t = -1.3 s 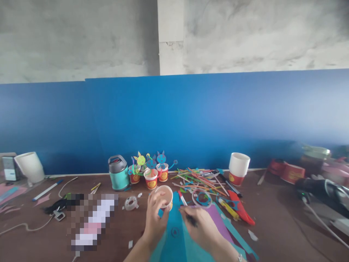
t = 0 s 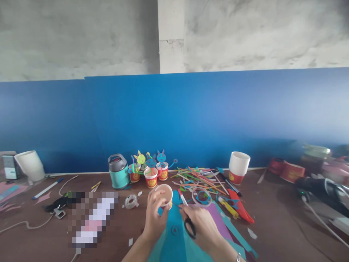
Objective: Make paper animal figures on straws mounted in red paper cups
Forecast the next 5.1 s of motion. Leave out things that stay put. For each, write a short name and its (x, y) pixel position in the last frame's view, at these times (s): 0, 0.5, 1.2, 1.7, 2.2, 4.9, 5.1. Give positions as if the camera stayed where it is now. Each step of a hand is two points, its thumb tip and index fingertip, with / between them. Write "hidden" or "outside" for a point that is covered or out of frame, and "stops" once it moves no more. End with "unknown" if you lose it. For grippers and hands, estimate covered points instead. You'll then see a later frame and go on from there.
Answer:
red paper cup: (165, 197) (167, 199) (166, 198) (167, 198) (164, 198) (166, 205) (169, 202)
black-handled scissors: (189, 223) (192, 214) (192, 214) (193, 219) (191, 217) (183, 222) (183, 222)
left hand: (167, 203)/(168, 207) (169, 204)/(170, 208) (168, 205)/(169, 207) (169, 205)/(170, 207) (168, 202)/(159, 190) (170, 200)/(164, 190) (174, 205)/(168, 192)
right hand: (182, 212)/(178, 214) (182, 208)/(178, 220) (181, 208)/(177, 219) (180, 209)/(176, 221) (179, 207)/(176, 216) (197, 180)/(198, 185) (193, 166)/(191, 175)

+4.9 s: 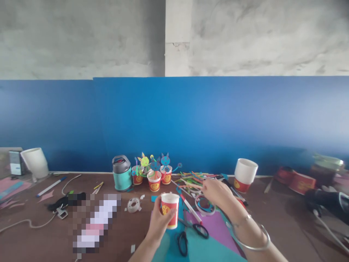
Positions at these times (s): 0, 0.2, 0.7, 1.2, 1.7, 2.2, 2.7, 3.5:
red paper cup: (170, 210) (173, 208) (171, 208) (169, 213) (169, 214) (171, 216) (170, 214) (160, 210)
pale wooden stick: hidden (202, 182) (188, 186) (185, 187) (186, 187) (185, 187) (186, 189) (180, 215)
left hand: (174, 206)/(167, 194) (179, 212)/(172, 197) (176, 217)/(165, 197) (176, 215)/(162, 197) (176, 215)/(162, 197) (176, 215)/(171, 200) (177, 213)/(170, 202) (150, 194)/(160, 201)
right hand: (201, 186)/(203, 191) (199, 172)/(196, 180) (184, 179)/(184, 189) (182, 183)/(180, 192) (181, 183)/(181, 193) (178, 185)/(179, 197) (179, 187)/(181, 198) (169, 208)/(163, 216)

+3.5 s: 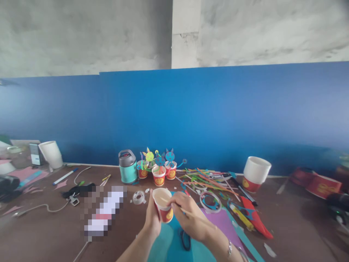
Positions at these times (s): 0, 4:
red paper cup: (164, 205) (168, 196)
pale wooden stick: (184, 211) (188, 192)
left hand: (154, 189)/(164, 195) (175, 199)/(166, 189)
right hand: (173, 203)/(166, 210) (182, 196)/(181, 210)

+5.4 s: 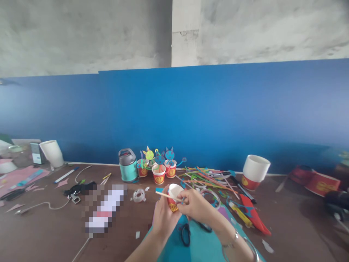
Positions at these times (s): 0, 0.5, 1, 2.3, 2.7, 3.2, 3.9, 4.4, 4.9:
red paper cup: (175, 197) (177, 199) (175, 198) (173, 197) (173, 198) (173, 198) (173, 197) (161, 190) (156, 189)
pale wooden stick: (173, 198) (173, 204) (172, 202) (171, 195) (172, 194) (173, 193) (171, 197) (180, 187) (181, 203)
left hand: (180, 205)/(173, 186) (180, 207)/(174, 187) (178, 205)/(173, 187) (176, 204)/(170, 189) (177, 205)/(171, 192) (176, 205)/(170, 189) (178, 204)/(172, 187) (172, 192)/(162, 187) (166, 189)/(156, 185)
right hand: (182, 208)/(181, 210) (184, 208)/(188, 211) (178, 204)/(187, 209) (177, 203)/(177, 207) (178, 205)/(176, 207) (177, 203)/(176, 205) (180, 205)/(180, 209) (182, 192)/(181, 201) (185, 206)/(185, 217)

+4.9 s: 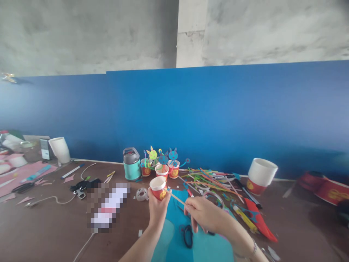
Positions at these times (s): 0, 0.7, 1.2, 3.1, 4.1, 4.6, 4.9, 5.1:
red paper cup: (159, 189) (168, 191) (165, 190) (164, 203) (165, 201) (166, 201) (167, 201) (165, 198)
pale wooden stick: (184, 204) (185, 209) (195, 228) (171, 234) (171, 224) (179, 239) (173, 223) (180, 238)
left hand: (168, 189)/(158, 185) (172, 195)/(162, 185) (174, 197)/(165, 183) (156, 191)/(158, 186) unknown
right hand: (188, 207)/(187, 218) (182, 205)/(181, 214) (181, 215)/(187, 234) (166, 227)/(172, 251) (166, 221)/(173, 247) (169, 212)/(175, 238) (166, 221)/(175, 243) (170, 210)/(177, 236)

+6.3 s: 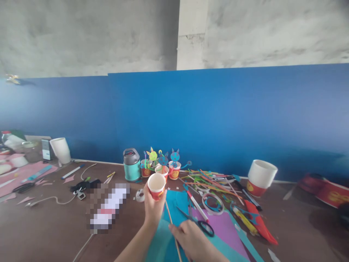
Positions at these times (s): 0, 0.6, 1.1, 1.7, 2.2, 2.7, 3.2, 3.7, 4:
red paper cup: (156, 186) (168, 191) (176, 197) (178, 199) (179, 201) (180, 202) (180, 202) (164, 189) (164, 189)
black-handled scissors: (195, 222) (191, 229) (184, 204) (184, 211) (186, 215) (188, 218) (188, 216) (192, 224) (194, 220)
left hand: (165, 189)/(153, 180) (173, 197)/(163, 182) (177, 207)/(172, 186) (180, 210)/(174, 189) (178, 212)/(176, 190) (180, 213)/(180, 191) (182, 213)/(181, 191) (171, 193)/(160, 182) (172, 193)/(162, 184)

